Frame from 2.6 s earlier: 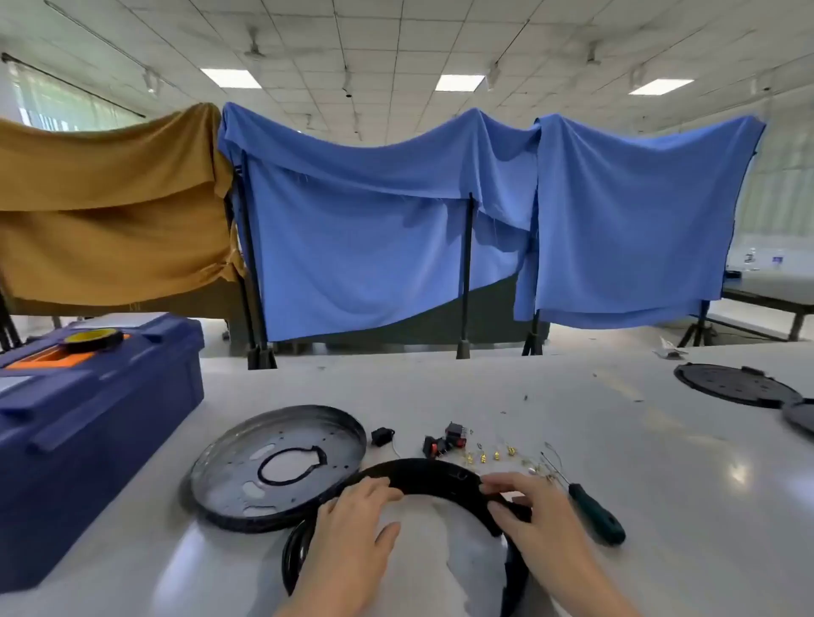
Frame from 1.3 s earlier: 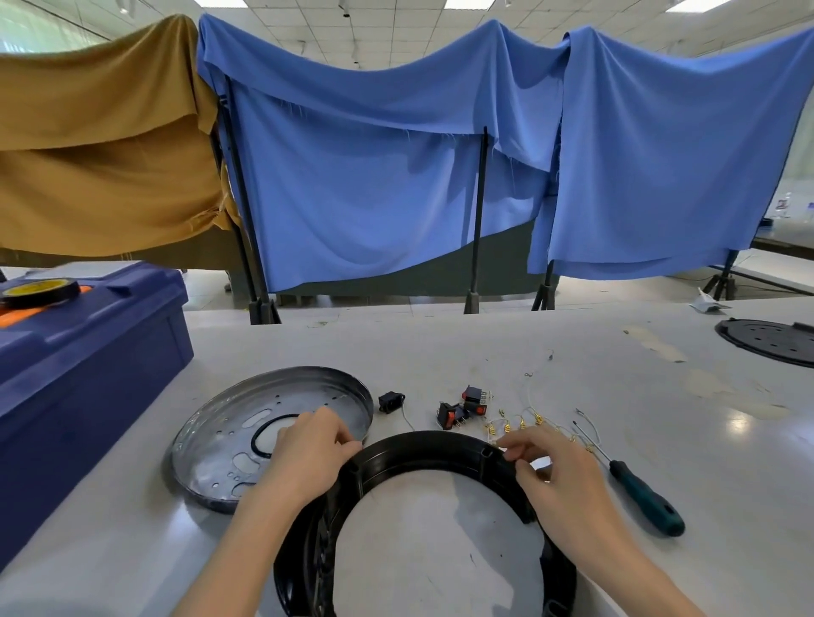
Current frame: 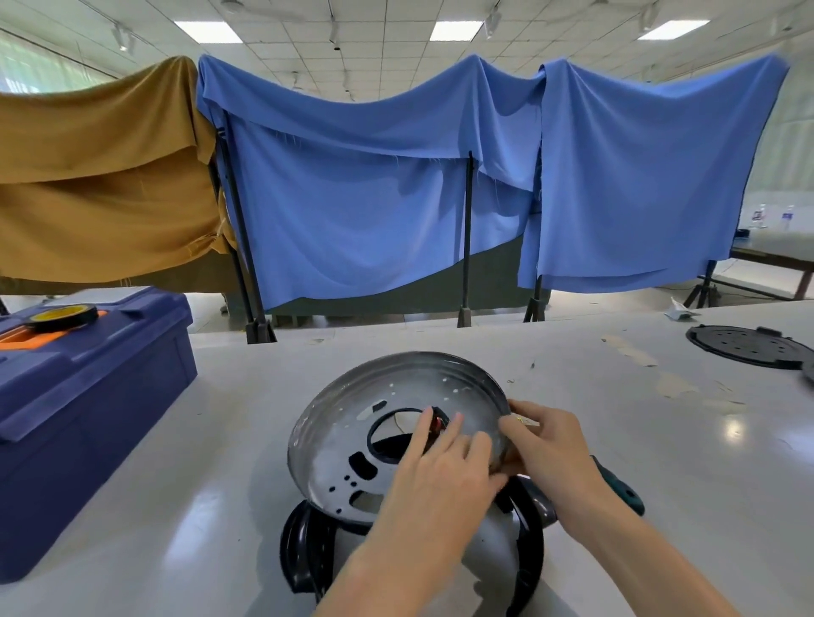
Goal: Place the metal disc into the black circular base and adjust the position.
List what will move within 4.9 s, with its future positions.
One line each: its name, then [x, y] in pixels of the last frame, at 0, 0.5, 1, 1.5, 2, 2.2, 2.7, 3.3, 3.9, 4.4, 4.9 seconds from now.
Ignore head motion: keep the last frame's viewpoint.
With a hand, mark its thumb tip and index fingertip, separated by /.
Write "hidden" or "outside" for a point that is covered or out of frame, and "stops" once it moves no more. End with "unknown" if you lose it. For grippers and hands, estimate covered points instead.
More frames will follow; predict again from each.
perforated metal disc: [398, 436] [414, 496] [421, 516] [420, 516] [418, 517] [413, 513] [412, 522] stops
long silver screw: hidden hidden hidden hidden hidden hidden hidden [536, 459] [530, 412] [496, 444] [486, 542]
left hand: [511, 510]/[481, 472] outside/[481, 494] outside/[488, 525] [490, 525]/[463, 496] [481, 531]/[461, 514] [475, 528]/[455, 513] [472, 509]/[459, 501] [471, 455]/[482, 402] [485, 433]/[494, 385] [500, 443]/[491, 450] [477, 517]/[482, 525]
right hand: [500, 428]/[480, 424] [535, 452]/[543, 480] [543, 472]/[563, 486] [528, 459]/[525, 486] [533, 443]/[562, 490] [530, 459]/[527, 486] [542, 443]/[541, 467] [532, 451]/[538, 449] [531, 415]/[537, 419] [496, 440]/[501, 448] [531, 456]/[528, 449]

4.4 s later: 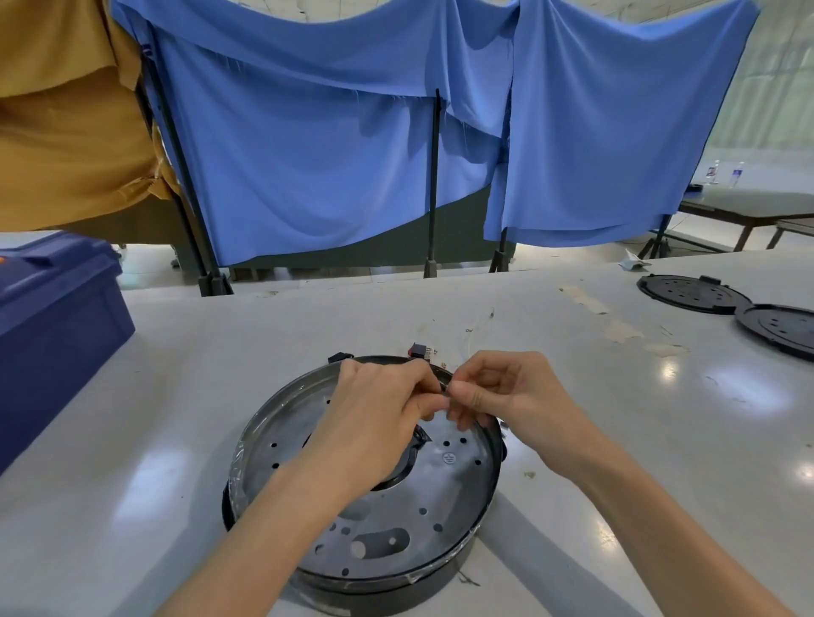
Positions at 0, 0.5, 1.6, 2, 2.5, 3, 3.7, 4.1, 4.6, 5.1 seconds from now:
perforated metal disc: [365, 473] [365, 473] [363, 466] [354, 461] [326, 451] [347, 456] [367, 463] stops
black circular base: [366, 511] [366, 511] [366, 499] [363, 497] [373, 496] [368, 499] stops
long silver screw: [446, 391] [433, 484] [445, 473] [440, 453] [412, 427] [430, 440] [467, 452] [478, 449] hidden hidden
left hand: [451, 389]/[441, 397] [426, 461]/[430, 468] [444, 433]/[430, 447] [426, 422]/[417, 445] [401, 402]/[394, 430] [420, 412]/[409, 439] [464, 414]/[447, 427] [479, 416]/[463, 423] [487, 416]/[482, 406] [485, 426]/[484, 424]
right hand: [447, 387]/[452, 394] [482, 401]/[479, 394] [489, 434]/[481, 453] [481, 416]/[467, 431] [483, 400]/[470, 407] [484, 391]/[469, 406] [460, 406]/[451, 412] [463, 396]/[455, 407] [460, 401]/[456, 404] [464, 378]/[445, 398]

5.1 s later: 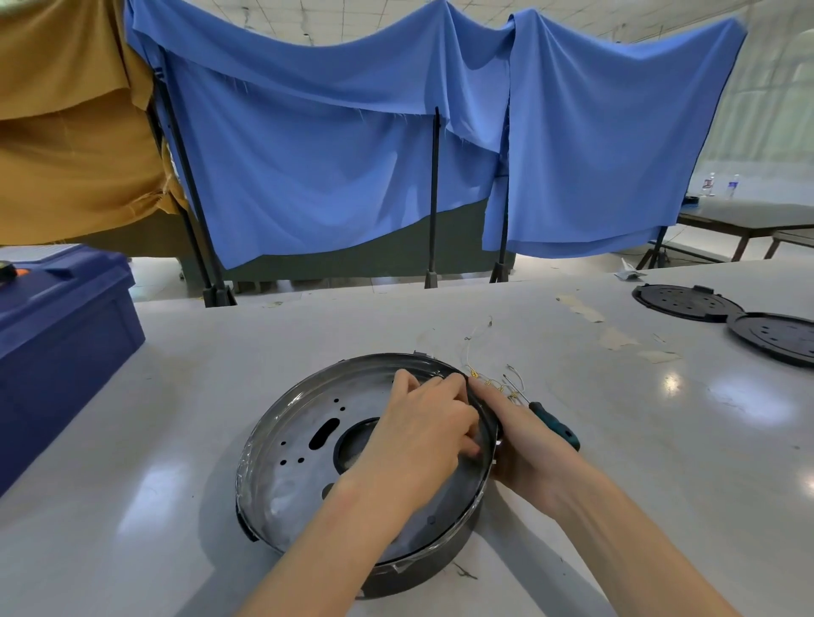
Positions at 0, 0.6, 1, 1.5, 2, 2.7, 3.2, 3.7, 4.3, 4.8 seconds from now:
perforated metal disc: [364, 461] [366, 459] [365, 457] [344, 426] [310, 411] [363, 411] [361, 415] [371, 423] [384, 435] [384, 443]
black circular base: [366, 496] [369, 497] [368, 490] [376, 489] [391, 475] [381, 473] stops
left hand: [480, 427]/[480, 426] [496, 421]/[478, 457] [484, 489]/[467, 469] [456, 434]/[439, 466] [408, 412]/[390, 430] [460, 436]/[436, 465] [458, 439]/[434, 465] [473, 449]/[459, 482] [492, 479]/[476, 453] [493, 500]/[481, 464]
right hand: [461, 382]/[443, 401] [470, 376]/[445, 397] [492, 366]/[450, 402] [481, 388]/[465, 401] [486, 388]/[473, 403] [499, 364]/[471, 388] [500, 366]/[470, 392] [504, 367]/[472, 396] [492, 381]/[505, 407] [496, 384]/[498, 411]

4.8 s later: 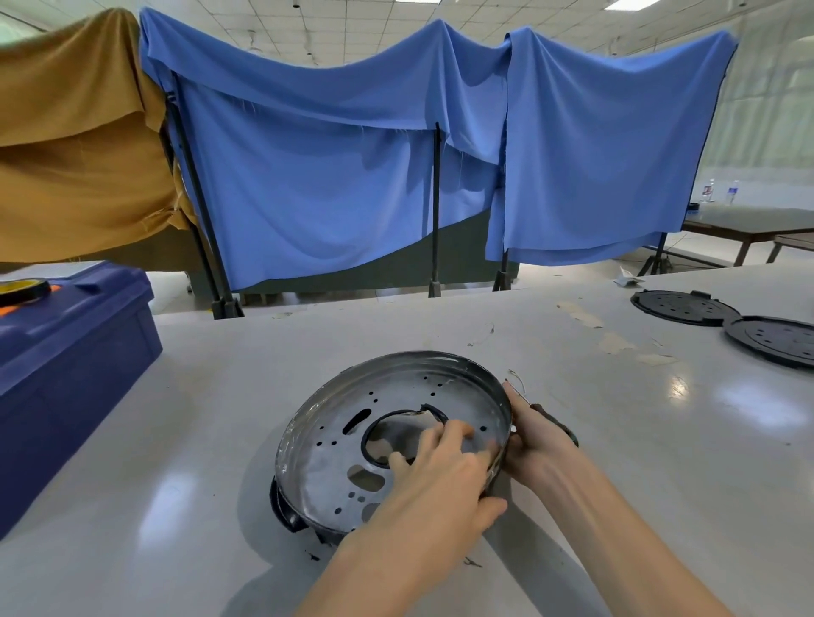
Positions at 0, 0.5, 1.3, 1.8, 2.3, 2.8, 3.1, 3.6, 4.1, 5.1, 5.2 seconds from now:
perforated metal disc: [393, 441] [382, 446] [362, 439] [364, 437] [383, 445] [383, 445] [380, 457] [376, 457] [380, 444] [391, 445] [389, 450]
black circular base: [388, 473] [383, 474] [374, 466] [373, 464] [383, 473] [384, 476] [383, 479] [379, 477] [383, 469] [392, 467] [391, 470]
left hand: [495, 492]/[484, 460] [482, 501]/[476, 444] [471, 493]/[455, 442] [478, 474]/[471, 444] [490, 513]/[475, 450] [464, 456]/[485, 439] [482, 450]/[490, 451] [477, 438]/[480, 440] [473, 434]/[477, 433] [366, 369]/[348, 378] [363, 374]/[346, 384]
right hand: [497, 386]/[498, 410] [491, 387]/[489, 409] [456, 398]/[462, 401] [462, 394]/[459, 407] [498, 435]/[485, 436] [489, 419]/[472, 401] [486, 418]/[463, 413] [478, 411]/[455, 410] [480, 410]/[467, 410] [477, 403]/[461, 399] [478, 404]/[459, 397]

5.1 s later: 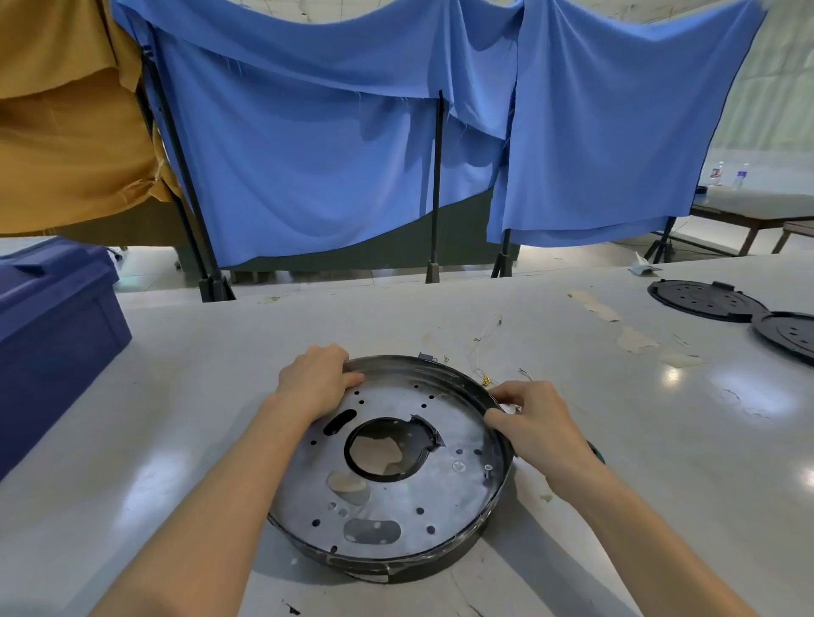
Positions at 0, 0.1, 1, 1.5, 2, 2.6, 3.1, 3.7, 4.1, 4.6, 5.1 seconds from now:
perforated metal disc: [388, 461] [386, 467] [383, 490] [385, 495] [380, 496] [375, 492] [377, 494] [361, 477] [360, 486] [345, 476] [321, 459]
black circular base: [389, 487] [387, 491] [380, 519] [382, 523] [379, 524] [375, 524] [376, 525] [363, 512] [364, 516] [359, 516] [348, 509]
left hand: [360, 370]/[339, 379] [356, 375]/[337, 386] [358, 383]/[337, 393] [358, 385]/[340, 393] [476, 456]/[474, 434] [566, 589]/[495, 505] [504, 528]/[496, 487] [492, 523]/[473, 479] [450, 558]/[472, 487] [434, 534]/[468, 467] [416, 543]/[442, 445]
right hand: [490, 415]/[471, 411] [490, 416]/[469, 408] [491, 423]/[467, 415] [495, 425]/[470, 421] [494, 430]/[469, 420] [486, 405]/[471, 419] [481, 417]/[491, 452] [474, 413]/[491, 415] [476, 425]/[492, 426] [465, 423]/[489, 438] [452, 415]/[476, 434]

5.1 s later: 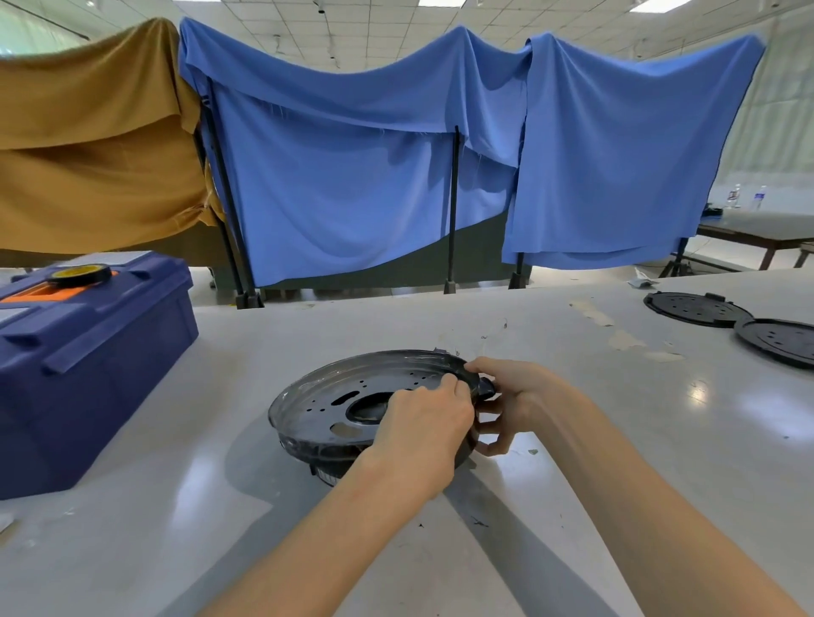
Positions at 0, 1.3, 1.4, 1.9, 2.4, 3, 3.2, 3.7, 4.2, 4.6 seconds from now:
perforated metal disc: [362, 403] [328, 372] [328, 372] [326, 371] [385, 289] [380, 281] [379, 281] [366, 275] [362, 271] [369, 275]
black circular base: [382, 439] [386, 390] [385, 390] [384, 389] [357, 357] [353, 355] stops
small metal nut: hidden hidden hidden [510, 400] [416, 352] [402, 338] [401, 338] [405, 325] [399, 316] [406, 321]
left hand: [430, 460]/[449, 392] [430, 415]/[423, 350] [430, 416]/[423, 350] [430, 414]/[424, 349] [398, 360]/[378, 311] [395, 349]/[378, 307] [395, 348]/[380, 305] [380, 338]/[370, 303] [378, 333]/[368, 299] [382, 340]/[375, 305]
right hand: [458, 378]/[476, 391] [526, 405]/[510, 406] [527, 404]/[510, 406] [528, 396]/[513, 402] [421, 361]/[422, 353] [408, 342]/[411, 336] [407, 340]/[410, 335] [405, 332]/[410, 323] [402, 315]/[401, 310] [406, 318]/[415, 320]

